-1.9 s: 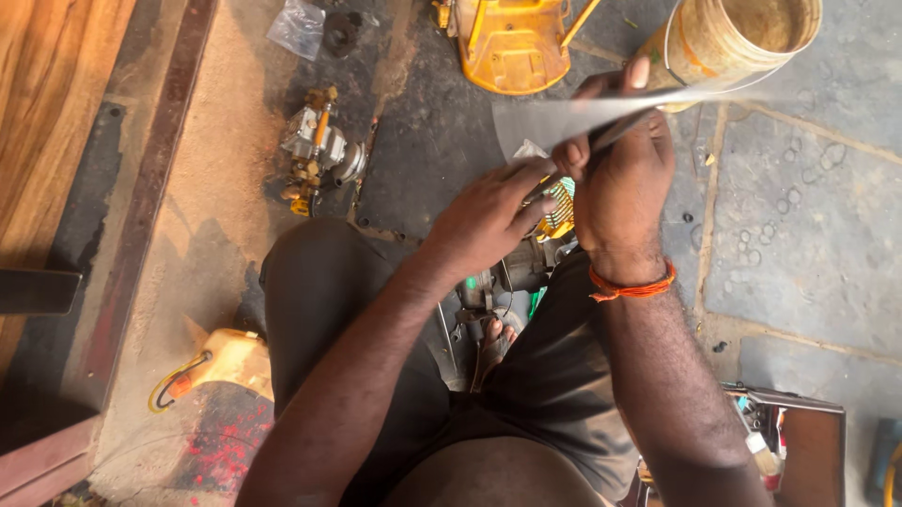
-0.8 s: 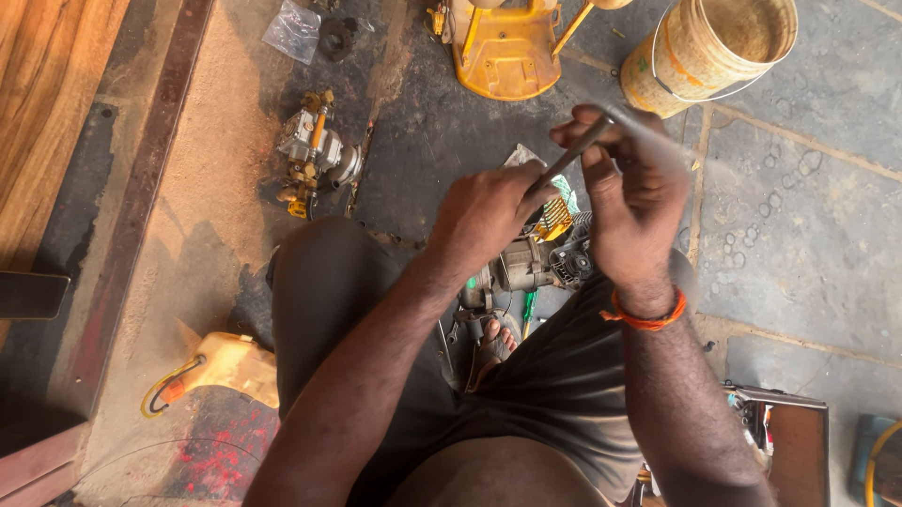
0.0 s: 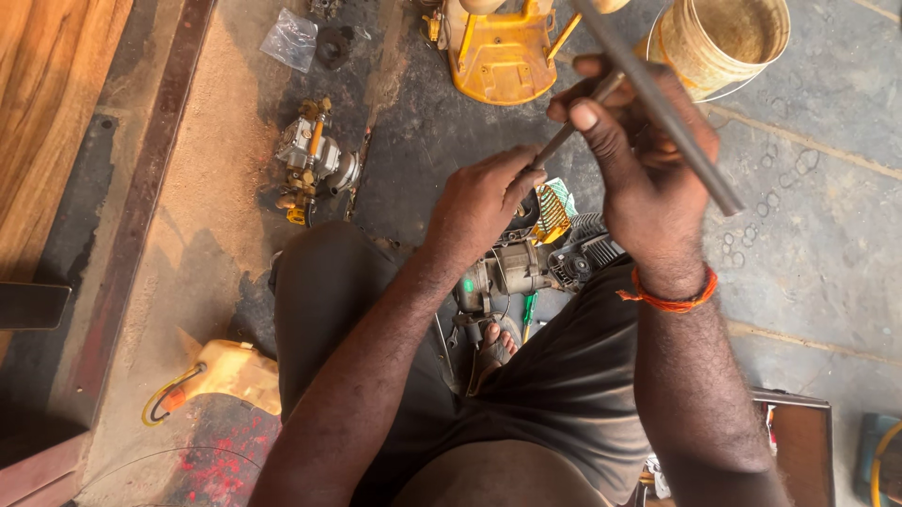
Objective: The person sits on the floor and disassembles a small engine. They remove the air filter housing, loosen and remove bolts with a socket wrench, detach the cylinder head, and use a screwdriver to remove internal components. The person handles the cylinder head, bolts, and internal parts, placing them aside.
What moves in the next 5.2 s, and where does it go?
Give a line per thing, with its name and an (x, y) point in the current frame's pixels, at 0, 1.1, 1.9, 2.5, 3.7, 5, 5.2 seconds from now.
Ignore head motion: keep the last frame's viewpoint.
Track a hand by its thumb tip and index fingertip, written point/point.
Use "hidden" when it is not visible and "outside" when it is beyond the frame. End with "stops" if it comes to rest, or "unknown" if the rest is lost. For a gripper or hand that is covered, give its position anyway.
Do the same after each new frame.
T-handle socket wrench: (578, 121) (572, 146) (550, 162) (564, 145) (562, 115) (552, 109) (544, 121)
left hand: (546, 176)/(540, 152) (538, 187)/(518, 179) (528, 232)/(493, 182) (546, 233)/(504, 166) (532, 184)/(536, 169) (536, 167)/(522, 150) (553, 187)/(524, 130)
right hand: (579, 117)/(591, 81) (689, 81)/(602, 95) (538, 122)/(501, 76) (570, 58)/(522, 103) (561, 144)/(549, 104) (532, 140)/(557, 86) (536, 134)/(558, 111)

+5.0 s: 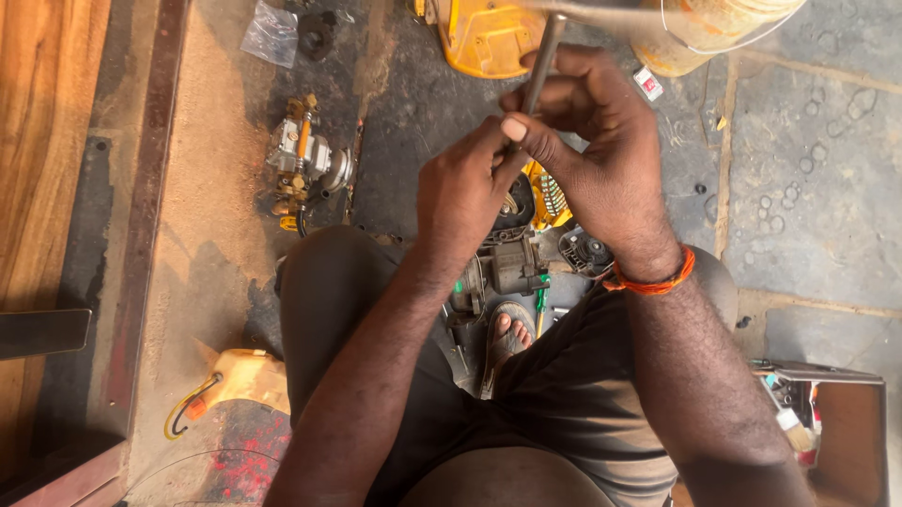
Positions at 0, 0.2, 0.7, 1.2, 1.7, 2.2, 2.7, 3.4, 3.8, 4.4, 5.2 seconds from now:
T-handle socket wrench: (536, 85) (529, 98) (556, 77) (555, 70) (552, 76) (612, 71) (625, 73) (723, 143) (718, 136) (597, 128) (592, 115)
left hand: (528, 148)/(512, 130) (550, 167)/(513, 107) (537, 147)/(523, 132) (524, 159)/(516, 141) (504, 197)/(499, 166) (506, 189)/(502, 178) (502, 195)/(499, 177) (517, 186)/(507, 173) (465, 153)/(477, 154) (534, 196)/(536, 161) (559, 176)/(537, 129)
right hand: (510, 126)/(532, 63) (515, 118)/(537, 89) (525, 113)/(554, 52) (531, 95)/(542, 49) (536, 98)/(542, 61) (604, 65)/(616, 47) (615, 73)/(624, 57) (761, 130)/(762, 115) (719, 137)/(725, 120) (578, 155)/(575, 126) (556, 142)/(568, 135)

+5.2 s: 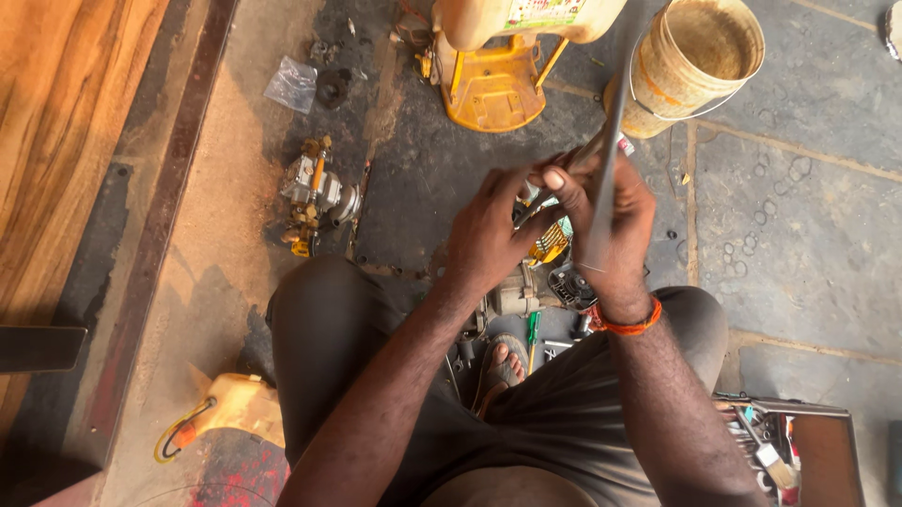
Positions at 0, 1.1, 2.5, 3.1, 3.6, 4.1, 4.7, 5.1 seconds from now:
T-handle socket wrench: (581, 158) (575, 164) (579, 171) (661, 166) (825, 314) hidden hidden hidden
left hand: (553, 209)/(534, 169) (533, 217)/(536, 195) (516, 240)/(501, 229) (515, 234)/(507, 225) (530, 250)/(477, 195) (521, 262)/(477, 221) (518, 258)/(474, 211) (523, 262)/(479, 213)
right hand: (552, 178)/(562, 173) (557, 188)/(551, 170) (549, 183)/(551, 162) (647, 162)/(648, 147) (866, 322)/(856, 317) (588, 381)/(586, 377) (620, 336)/(623, 336) (570, 219)/(575, 204)

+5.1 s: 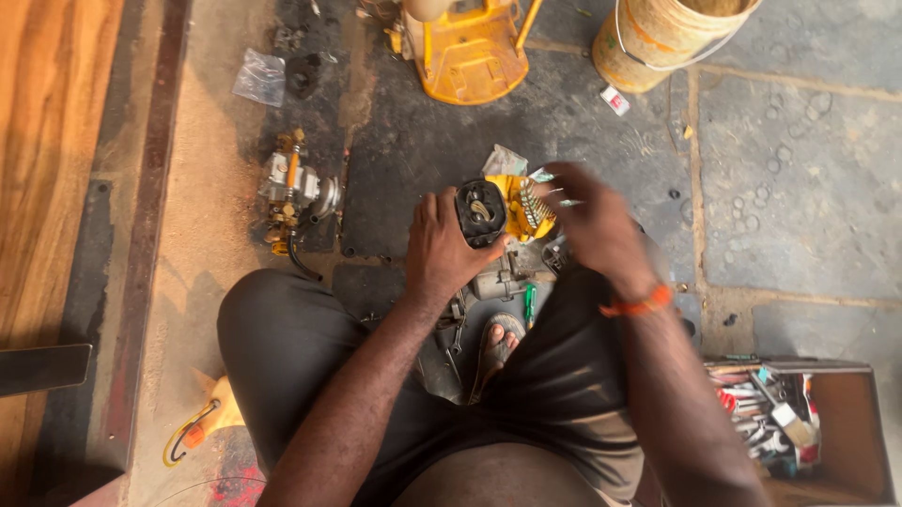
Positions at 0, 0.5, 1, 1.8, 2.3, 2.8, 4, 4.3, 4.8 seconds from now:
black air filter housing: (481, 210) (484, 212) (489, 208) (487, 204) (451, 173) (431, 180) (418, 192) (391, 190) (373, 209)
small metal carburetor: hidden hidden hidden hidden (499, 214) (495, 208) (533, 185) (531, 194) (522, 219)
left hand: (505, 241)/(455, 193) (469, 191)/(465, 214) (479, 192)/(474, 216) (476, 187)/(473, 209) (426, 156)/(438, 183) (403, 159)/(411, 196) (390, 173)/(398, 205) (363, 176)/(376, 203) (353, 195)/(359, 225)
right hand: (546, 193)/(553, 175) (505, 173)/(498, 188) (493, 192)/(500, 187) (493, 193)/(501, 188) (535, 156)/(518, 168) (489, 240)/(505, 181) (534, 210)/(535, 168) (563, 188)/(506, 211) (535, 238)/(505, 206)

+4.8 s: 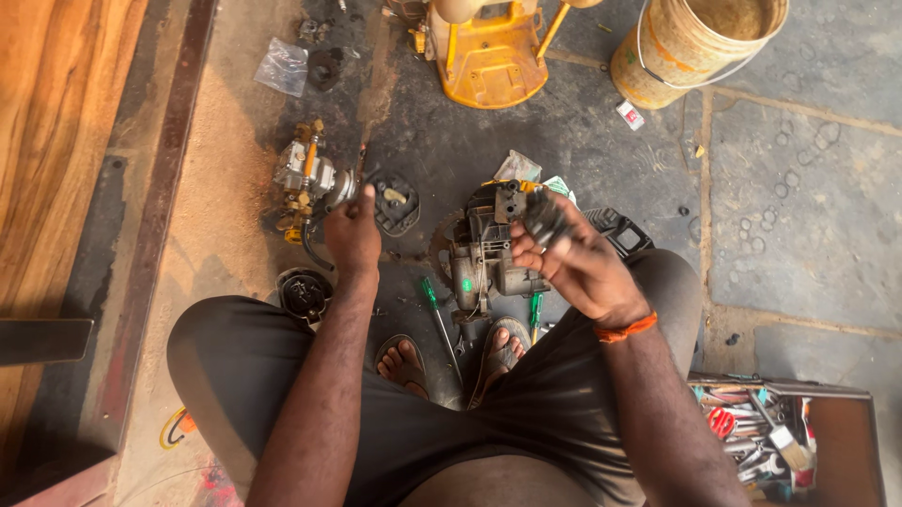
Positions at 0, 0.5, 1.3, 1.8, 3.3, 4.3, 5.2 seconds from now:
black air filter housing: (390, 203) (373, 269) (374, 275) stops
small metal carburetor: (544, 220) (508, 229) (491, 237) (412, 191) hidden hidden hidden
left hand: (370, 188)/(374, 219) (369, 264)/(357, 272) (448, 215)/(453, 218) (396, 201)/(398, 225) (384, 305)/(385, 306) (472, 194)/(465, 188) (507, 201)/(505, 196)
right hand: (557, 240)/(527, 207) (499, 260)/(514, 207) (482, 267)/(496, 215) (504, 237)/(519, 198) (549, 207)/(551, 202) (525, 206)/(521, 203) (532, 205)/(529, 200)

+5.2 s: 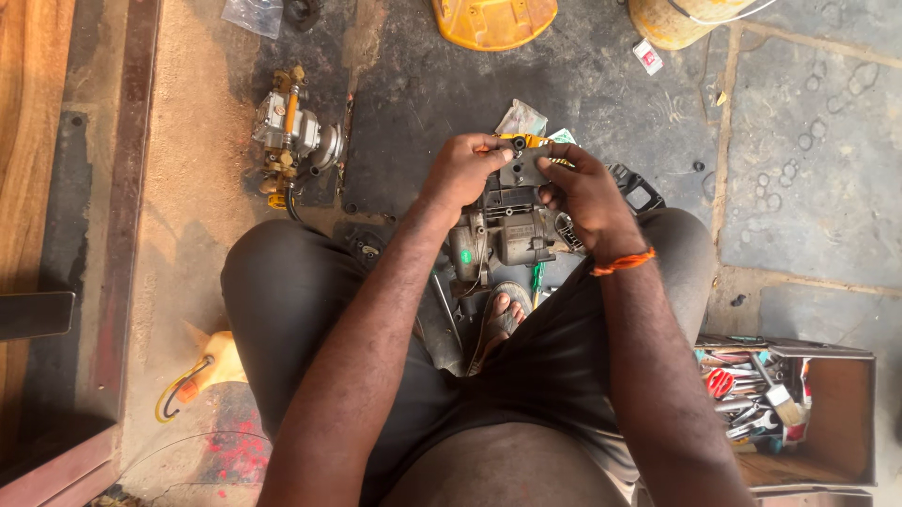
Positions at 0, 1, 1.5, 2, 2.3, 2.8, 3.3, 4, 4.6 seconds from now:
flat grey gasket plate: (523, 166) (536, 144) (525, 150) (528, 157) (528, 161) (528, 166) (525, 169) (520, 173) (516, 169)
left hand: (510, 154)/(508, 149) (515, 143)/(521, 135) (505, 143)/(509, 130) (509, 150)/(505, 140) (508, 154)/(504, 143) (508, 162)/(501, 151) (512, 159)/(501, 156) (511, 167)/(497, 153) (461, 139)/(443, 145)
right hand: (538, 160)/(535, 154) (556, 159)/(549, 148) (555, 159)/(545, 148) (548, 162)/(555, 140) (545, 167)/(554, 146) (540, 173)/(552, 149) (536, 161)/(541, 169) (528, 166)/(544, 163) (557, 162)/(567, 174)

